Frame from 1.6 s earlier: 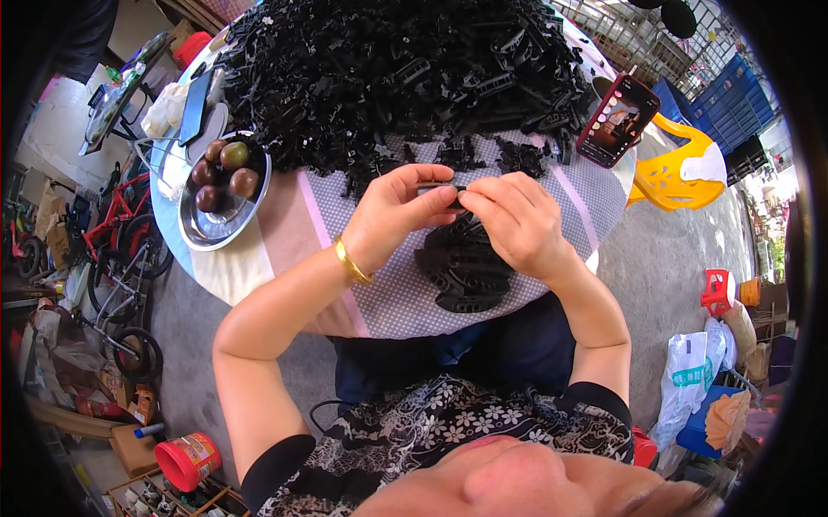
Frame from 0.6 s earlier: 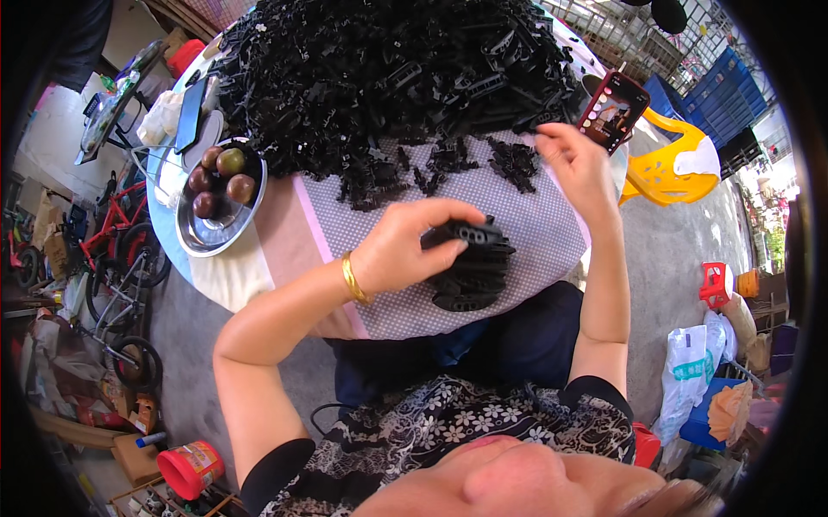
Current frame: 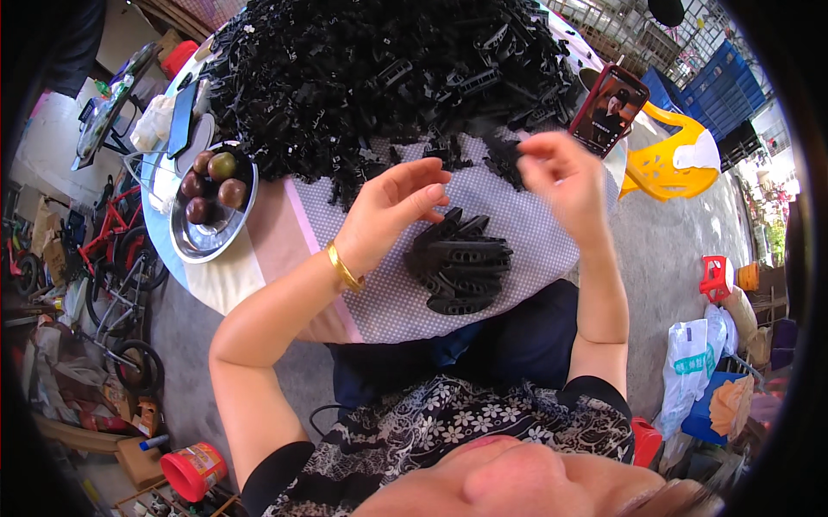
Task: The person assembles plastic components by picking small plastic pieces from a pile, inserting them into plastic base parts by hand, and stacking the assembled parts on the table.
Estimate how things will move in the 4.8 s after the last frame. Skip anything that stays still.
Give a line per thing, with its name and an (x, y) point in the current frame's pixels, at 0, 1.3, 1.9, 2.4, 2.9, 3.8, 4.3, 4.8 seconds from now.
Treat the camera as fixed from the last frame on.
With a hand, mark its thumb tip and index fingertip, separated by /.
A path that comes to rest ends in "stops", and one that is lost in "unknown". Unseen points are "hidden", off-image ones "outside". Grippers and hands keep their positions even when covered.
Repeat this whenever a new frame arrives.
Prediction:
white and blue drink carton with straw: hidden hidden (644, 86) (626, 239) (573, 339) (568, 331) (567, 331) (669, 190)
black oval plastic base part: (512, 142) (431, 183) (419, 182) stops
left hand: (438, 185)/(447, 170) (418, 179)/(422, 173) (409, 178)/(414, 175) (407, 176)/(409, 174) (396, 171)/(400, 168) (397, 174)/(403, 169) stops
right hand: (525, 168)/(525, 152) (640, 141)/(645, 131) (634, 105)/(638, 96) (623, 274)/(635, 219) (562, 336)/(591, 297) (559, 340)/(583, 294) (558, 339)/(580, 289) (662, 208)/(678, 185)

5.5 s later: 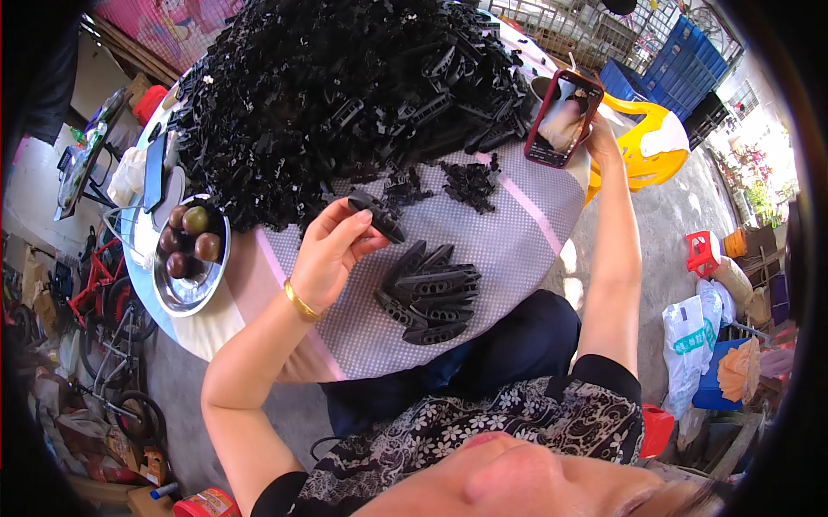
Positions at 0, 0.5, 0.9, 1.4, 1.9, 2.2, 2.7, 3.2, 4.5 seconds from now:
black oval plastic base part: (376, 217) (384, 215) (392, 217) (386, 216) (393, 220) (393, 220) (435, 259) (435, 259) hidden
black oval plastic base part: hidden hidden hidden hidden hidden hidden hidden (382, 198) (388, 223)
small black plastic insert: hidden hidden (477, 182) (400, 221) hidden hidden hidden hidden hidden
left hand: (366, 213)/(369, 209) (372, 215)/(372, 208) (380, 221)/(379, 198) (388, 225)/(385, 200) (393, 229)/(382, 203) (396, 234)/(386, 205) (409, 245)/(415, 218) (375, 206)/(375, 187) (398, 234)/(392, 201)
right hand: (581, 114)/(578, 99) (516, 194)/(519, 183) (481, 191)/(481, 179) (415, 222)/(412, 212) (413, 237)/(412, 216) (422, 222)/(417, 202) (504, 136)/(503, 133) (446, 220)/(438, 200) (422, 233)/(419, 219)

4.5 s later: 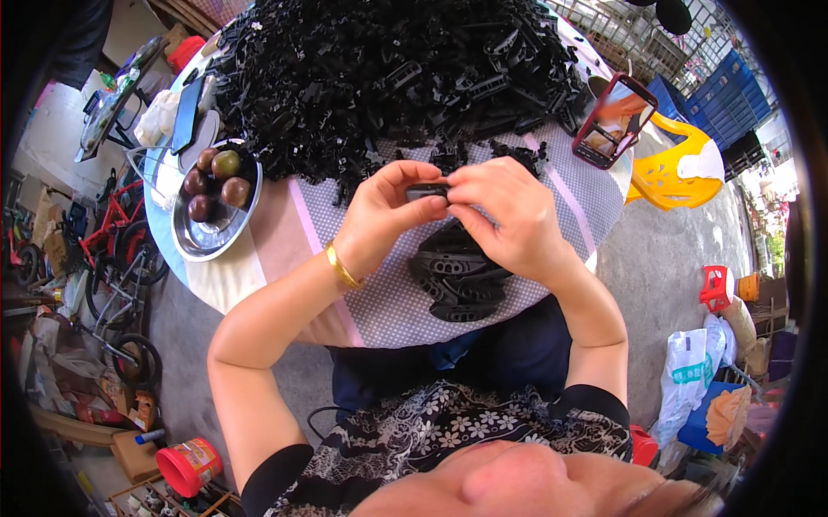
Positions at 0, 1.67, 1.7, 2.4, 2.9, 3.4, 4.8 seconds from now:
black oval plastic base part: (428, 193) (477, 243) (477, 243) hidden hidden hidden hidden
black oval plastic base part: hidden (437, 186) (440, 185) (435, 192) (442, 200) (469, 232) hidden
small black plastic insert: hidden (486, 178) (485, 177) (454, 192) hidden hidden hidden
left hand: (439, 204)/(436, 171) (426, 189)/(424, 161) (427, 192)/(426, 164) (440, 206)/(437, 179) (441, 210)/(437, 175) (462, 265)/(480, 224) (440, 206)/(434, 180)
right hand: (465, 206)/(464, 192) (499, 181)/(499, 163) (499, 181)/(498, 164) (464, 202)/(468, 191) (462, 219)/(458, 192) (504, 131)/(499, 119) (464, 190)/(473, 184)

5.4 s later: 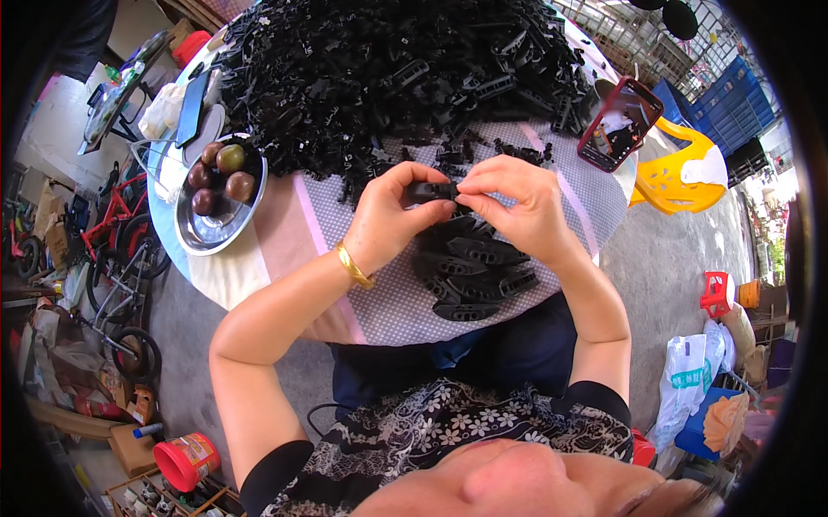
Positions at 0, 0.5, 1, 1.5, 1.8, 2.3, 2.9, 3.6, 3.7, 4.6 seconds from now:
black oval plastic base part: (432, 193) (439, 185) (455, 191) (450, 203) (445, 205) (440, 199) (459, 211) hidden hidden (476, 227)
left hand: (447, 207)/(440, 182) (427, 171)/(446, 171) (445, 196)/(454, 193) (453, 217)/(451, 189) (450, 216)/(451, 184) (446, 210)/(449, 180) (448, 229)/(462, 186) (444, 193)/(450, 186) (442, 186)/(447, 181) (431, 179)/(442, 164)
right hand: (469, 197)/(469, 186) (477, 196)/(470, 187) (482, 214)/(466, 201) (465, 214)/(462, 196) (464, 211)/(464, 191) (468, 214)/(466, 192) (492, 164)/(485, 150) (468, 185)/(467, 165) (465, 195)/(461, 174) (507, 171)/(514, 163)

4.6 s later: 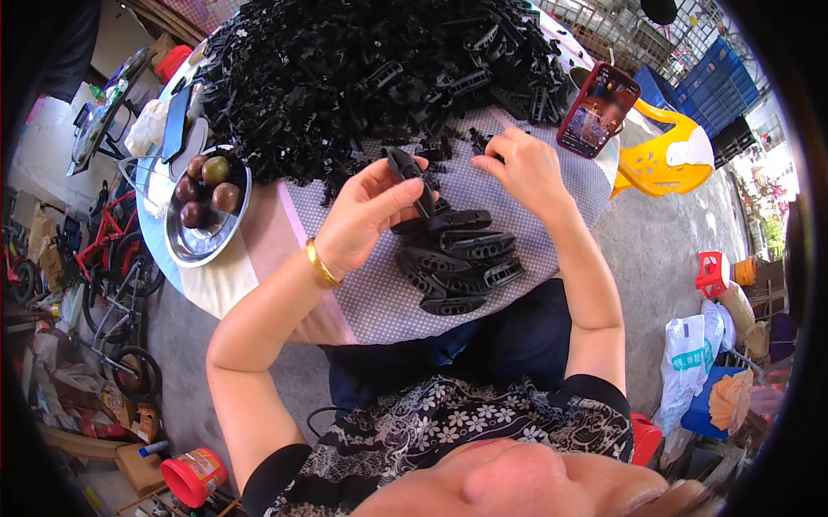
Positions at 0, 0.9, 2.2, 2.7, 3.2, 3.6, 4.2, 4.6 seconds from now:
black oval plastic base part: (411, 181) (418, 182) (430, 192) (421, 212) (453, 220) (453, 220) hidden hidden
black oval plastic base part: hidden hidden hidden (510, 95) (422, 184) (413, 183) (410, 185) (410, 172)
small black plastic insert: (484, 151) (449, 167) hidden hidden hidden hidden hidden hidden
small black plastic insert: hidden hidden hidden hidden hidden (485, 143) (430, 182) (430, 176)
left hand: (408, 178)/(419, 162) (417, 192)/(416, 161) (428, 215)/(428, 176) (435, 219)/(443, 187) (407, 172)/(411, 168) (389, 159)/(400, 152) (422, 199)/(418, 174) (415, 184)/(419, 153)
right hand: (485, 165)/(493, 156) (459, 174)/(452, 156) (452, 205)/(438, 167) (510, 117)/(515, 97) (458, 164)/(459, 149) (479, 154)/(486, 144) (444, 189)/(444, 176) (444, 186)/(445, 177)

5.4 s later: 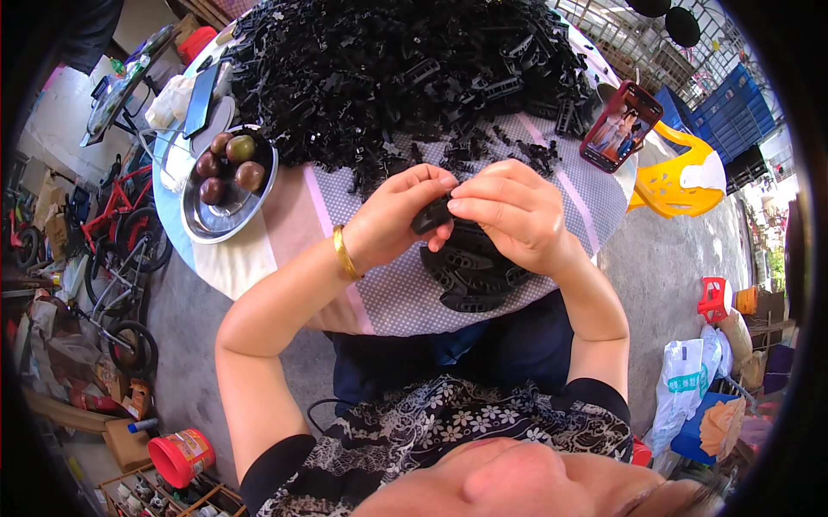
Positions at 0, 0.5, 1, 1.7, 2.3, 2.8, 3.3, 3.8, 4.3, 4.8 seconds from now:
black oval plastic base part: (435, 213) (451, 190) (454, 191) hidden hidden hidden hidden hidden hidden hidden
stack of assembled black plastic parts: (474, 264) (474, 264) (474, 264) (511, 312) hidden hidden hidden hidden hidden hidden
handful of loose black plastic parts: hidden hidden hidden hidden hidden (471, 87) (453, 111) (453, 138) (456, 164) (456, 164)
black oval plastic base part: hidden hidden hidden hidden hidden hidden hidden hidden (418, 145) (485, 253)
left hand: (443, 175)/(461, 182) (452, 204)/(459, 170) (446, 204)/(450, 158) (483, 356)/(525, 276) (498, 333)/(518, 317) (441, 169)/(427, 119) (456, 136)/(447, 80) (443, 159)/(436, 112) (435, 150)/(434, 127) (489, 258)/(492, 238)
right hand: (475, 213)/(463, 200) (474, 199)/(469, 165) (481, 202)/(472, 169) (511, 335)/(516, 268) (550, 212)/(558, 180) (468, 76)/(495, 75) (443, 114)/(475, 114) (470, 155)/(487, 124) (488, 210)/(490, 192) (515, 184)/(506, 179)

